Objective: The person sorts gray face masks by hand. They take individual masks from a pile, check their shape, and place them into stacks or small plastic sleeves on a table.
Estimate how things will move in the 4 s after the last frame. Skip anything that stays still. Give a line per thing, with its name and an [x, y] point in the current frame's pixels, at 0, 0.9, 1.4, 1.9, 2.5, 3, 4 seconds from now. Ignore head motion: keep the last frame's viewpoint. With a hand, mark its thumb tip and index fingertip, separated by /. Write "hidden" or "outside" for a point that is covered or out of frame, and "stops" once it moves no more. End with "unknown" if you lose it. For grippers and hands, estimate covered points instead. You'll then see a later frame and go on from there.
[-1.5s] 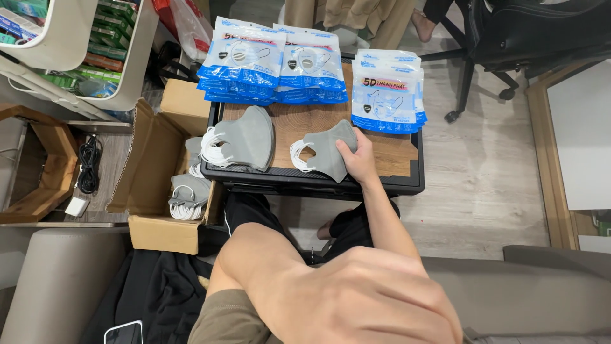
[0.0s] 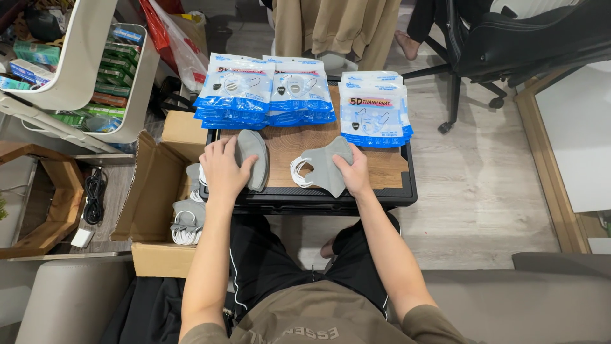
gray face mask: [243, 160] [307, 172] [329, 167] [332, 167] [329, 167] [328, 167] [323, 168]
left hand: [256, 156]/[235, 140] [309, 156]/[304, 148] [333, 151]/[327, 148] [332, 149]/[327, 149] [326, 150]/[323, 150] [328, 152]/[322, 151] [246, 144]/[237, 135]
right hand: [334, 155]/[334, 151] [334, 155]/[334, 149] [347, 152]/[337, 151] [335, 157]/[334, 151] [329, 158]/[329, 151] [330, 154]/[329, 152] [331, 153]/[329, 153]

